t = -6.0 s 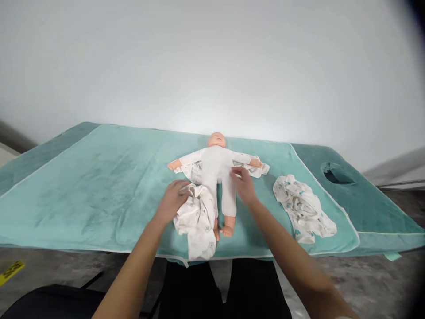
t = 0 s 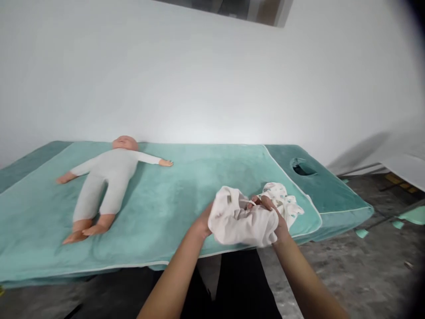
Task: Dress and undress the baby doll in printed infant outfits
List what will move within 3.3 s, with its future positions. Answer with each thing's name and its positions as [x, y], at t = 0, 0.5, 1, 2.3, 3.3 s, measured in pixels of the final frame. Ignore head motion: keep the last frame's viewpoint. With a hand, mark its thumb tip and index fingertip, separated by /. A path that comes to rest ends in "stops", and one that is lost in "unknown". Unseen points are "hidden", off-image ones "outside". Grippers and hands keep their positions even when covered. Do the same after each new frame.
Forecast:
teal-print baby shirt: [242, 220] [184, 216] [183, 224] [194, 260] [191, 250]
left hand: [227, 207]/[224, 202] [154, 219]/[153, 214] [161, 236]/[157, 236] [167, 252]/[165, 261] [169, 266]/[173, 268]
right hand: [265, 203]/[265, 210] [248, 211]/[245, 202] [241, 217]/[237, 205] [228, 240]/[231, 237] [247, 292]/[240, 266]

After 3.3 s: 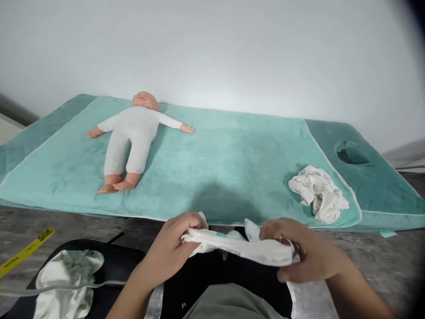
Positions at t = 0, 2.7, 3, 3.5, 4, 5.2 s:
baby doll: [137, 126] [182, 123] [237, 146] [238, 140] [237, 147] [237, 141]
teal-print baby shirt: [239, 245] [210, 130] [210, 130] [212, 138] [197, 126] [209, 114]
left hand: [194, 234]/[198, 237] [178, 137]/[177, 134] [231, 156]/[223, 150] [200, 136]/[200, 134] [197, 129]/[195, 133] [214, 129]/[216, 131]
right hand: [281, 284]/[272, 254] [198, 126]/[200, 125] [249, 150]/[247, 141] [239, 140]/[238, 132] [207, 143]/[211, 139] [244, 144]/[249, 147]

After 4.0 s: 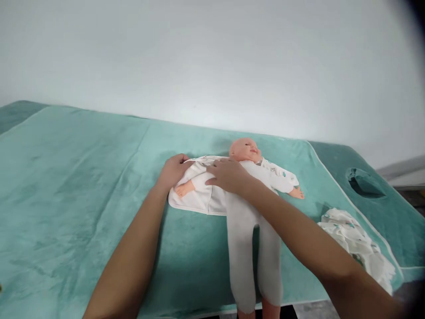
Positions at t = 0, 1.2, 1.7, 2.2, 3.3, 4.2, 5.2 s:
baby doll: [250, 191] [260, 194] [246, 178] [247, 188] [222, 174] [227, 184] [227, 184]
teal-print baby shirt: [203, 191] [221, 193] [227, 189] [237, 202] hidden [242, 165] [223, 179]
left hand: [194, 161]/[190, 166] [219, 167]/[221, 167] [223, 147]/[222, 156] [259, 169]/[263, 152] [249, 162]/[249, 160] unknown
right hand: [207, 181]/[211, 173] [265, 194]/[266, 190] [245, 186]/[248, 164] [250, 188]/[241, 167] unknown

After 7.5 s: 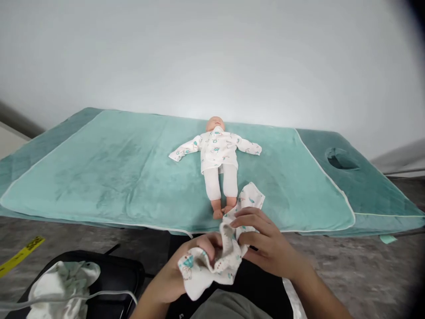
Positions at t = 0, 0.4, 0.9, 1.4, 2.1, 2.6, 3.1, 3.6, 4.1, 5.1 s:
teal-print baby pants: [222, 248] [206, 241] [217, 240] [229, 205] [225, 205] [228, 202] [224, 210] [228, 218] [231, 212] [224, 183]
left hand: [215, 274]/[211, 263] [191, 237]/[195, 234] [187, 217]/[193, 196] [228, 200]/[223, 196] [226, 190]/[221, 190] [229, 188]/[228, 180] [218, 184]/[220, 181] [226, 208]/[224, 208] [234, 193]/[234, 189] [217, 153]/[217, 157]
right hand: [239, 251]/[236, 249] [234, 250]/[242, 236] [238, 198]/[250, 206] [235, 173]/[240, 184] [234, 187]/[229, 193] [244, 179]/[231, 184] [226, 210]/[210, 203] [234, 203]/[230, 205] [244, 194]/[238, 192] [245, 173]/[241, 164]

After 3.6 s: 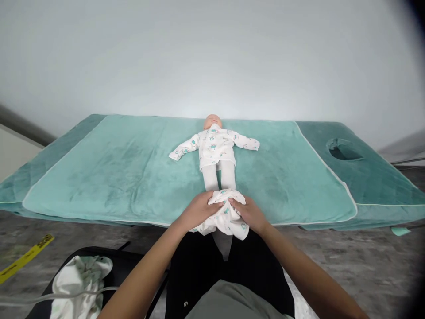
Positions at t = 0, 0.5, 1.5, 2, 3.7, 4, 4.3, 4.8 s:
teal-print baby pants: [225, 214] [228, 207] [219, 180] [221, 184] [217, 209] stops
left hand: [222, 204]/[221, 204] [228, 189]/[230, 185] [210, 151]/[211, 155] [221, 167]/[218, 167] [203, 209]/[202, 205] [205, 205]/[204, 200] [208, 202]/[209, 195] [212, 209]/[214, 198]
right hand: [230, 199]/[227, 202] [239, 189]/[235, 188] [241, 169]/[237, 161] [228, 157]/[229, 157] [208, 196]/[210, 187] [210, 194]/[212, 188] [211, 188]/[210, 185] [212, 193]/[209, 178]

